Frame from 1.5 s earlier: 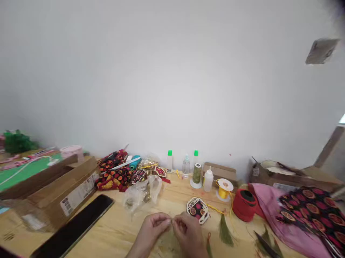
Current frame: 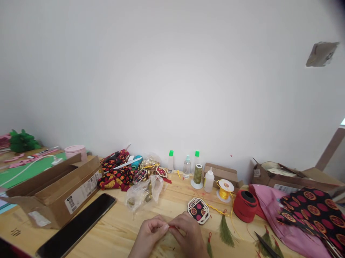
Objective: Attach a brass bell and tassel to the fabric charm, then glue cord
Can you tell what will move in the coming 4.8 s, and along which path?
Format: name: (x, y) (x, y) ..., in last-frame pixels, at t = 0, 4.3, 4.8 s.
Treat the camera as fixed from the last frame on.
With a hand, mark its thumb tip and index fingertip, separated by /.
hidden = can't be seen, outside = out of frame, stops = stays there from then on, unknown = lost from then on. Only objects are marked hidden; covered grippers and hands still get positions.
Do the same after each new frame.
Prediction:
clear plastic bag of bells: (144, 195) (144, 195) (152, 191)

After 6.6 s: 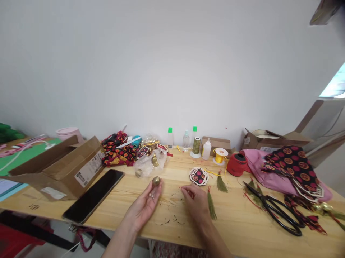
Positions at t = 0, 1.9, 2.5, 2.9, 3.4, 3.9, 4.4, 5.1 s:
thin red cord: (181, 188) (180, 190) (179, 191) (180, 190) (175, 173) (174, 180) stops
small gold bead cap: (151, 196) hidden outside outside (142, 189) (153, 174) hidden hidden
left hand: (153, 184)/(157, 180) outside outside outside/(157, 244) (142, 190)/(146, 179) (153, 175)/(156, 166) (149, 174)/(153, 175) (165, 173)/(168, 163)
right hand: (184, 188)/(180, 190) (183, 192)/(179, 192) (182, 192)/(178, 193) (182, 192)/(179, 191) (178, 174)/(174, 177) (176, 178)/(174, 182) (176, 179)/(173, 183) (175, 180)/(172, 184)

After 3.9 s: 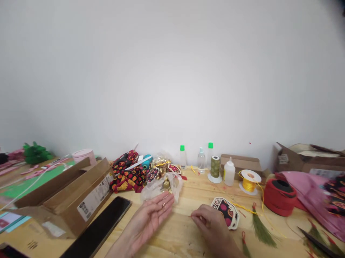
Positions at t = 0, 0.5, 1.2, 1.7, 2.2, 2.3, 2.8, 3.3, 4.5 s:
thin red cord: (190, 216) (190, 217) (188, 217) (191, 215) (190, 213) (191, 214) (192, 214) (193, 211) (211, 200)
round brass bell: hidden hidden hidden (166, 188) (164, 195) (164, 196) (162, 193) (155, 185) (203, 201)
clear plastic bag of bells: (162, 187) (162, 190) (165, 196) (161, 198) (159, 195) (160, 197) (159, 200) (163, 198) (156, 202)
left hand: (164, 208)/(168, 194) (159, 205)/(164, 206) (179, 205)/(182, 190) (164, 194)/(169, 189) (166, 196)/(170, 192) (167, 198)/(170, 195) (160, 195)/(166, 186) (159, 186)/(158, 176) (207, 205)/(202, 184)
right hand: (194, 215)/(191, 220) (193, 216)/(191, 222) (192, 218)/(188, 222) (194, 213)/(190, 217) (193, 213)/(190, 217) (193, 214)/(190, 218) (193, 214)/(192, 217) (194, 212)/(193, 215) (218, 199)/(214, 202)

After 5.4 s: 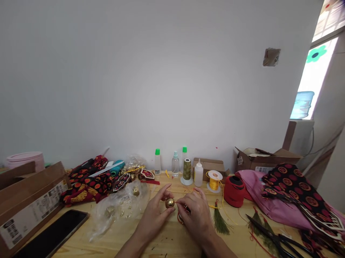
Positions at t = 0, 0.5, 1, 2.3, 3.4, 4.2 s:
left hand: (171, 207)/(171, 184) (170, 206)/(171, 184) (171, 206)/(172, 185) (172, 208)/(175, 189) (174, 212)/(172, 185) (171, 207)/(176, 205)
right hand: (180, 203)/(176, 206) (181, 203)/(177, 207) (181, 203)/(177, 207) (179, 207)/(173, 205) (179, 213)/(170, 194) (178, 213)/(174, 201)

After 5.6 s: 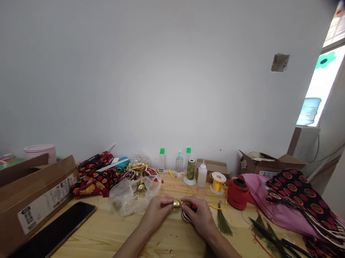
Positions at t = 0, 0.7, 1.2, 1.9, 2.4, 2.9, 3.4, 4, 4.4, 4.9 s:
thin red cord: (181, 204) (179, 205) (180, 205) (176, 204) (177, 203) (175, 200) (173, 208) (171, 215) (183, 202) (181, 207)
round brass bell: (176, 205) (174, 204) (176, 205) (178, 206) (179, 205) (178, 205) (177, 216) (175, 222) (178, 227) (183, 225)
left hand: (177, 205)/(181, 205) (177, 204)/(180, 206) (177, 205)/(179, 211) (176, 206)/(182, 211) (177, 208)/(183, 211) (173, 198)/(174, 204) (164, 193)/(164, 195) (168, 201)/(167, 207) (185, 195)/(183, 200) (182, 228)/(182, 195)
right hand: (183, 205)/(180, 201) (183, 208)/(179, 201) (184, 206)/(179, 207) (179, 214)/(178, 202) (179, 214)/(178, 203) (181, 213)/(179, 203) (182, 222)/(179, 208) (180, 224)/(178, 211) (178, 211)/(176, 215) (184, 203)/(180, 207)

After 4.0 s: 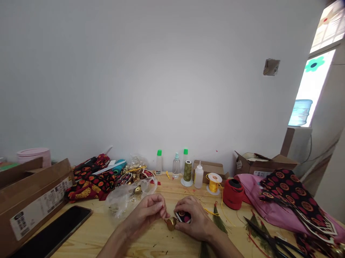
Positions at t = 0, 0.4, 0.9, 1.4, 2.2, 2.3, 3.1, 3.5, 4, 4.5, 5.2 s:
thin red cord: (167, 217) (179, 203) (177, 209) (177, 211) (175, 211) (175, 212) (174, 214) (173, 213) (172, 209) (173, 210) (174, 214)
round brass bell: (171, 224) (173, 229) (179, 226) (176, 221) (169, 216) (170, 216) (170, 218) (167, 219) (169, 225) (169, 225) (168, 222)
left hand: (163, 204)/(163, 210) (180, 196)/(179, 202) (178, 230)/(178, 197) (177, 229)/(182, 214) (173, 220)/(176, 210) (173, 219)/(175, 210) (172, 223)/(175, 212) (171, 225)/(176, 212) (161, 223)/(170, 205) (163, 224)/(173, 211) (177, 223)/(182, 217)
right hand: (175, 226)/(174, 213) (174, 213)/(172, 217) (179, 204)/(176, 208) (177, 210)/(175, 216) stops

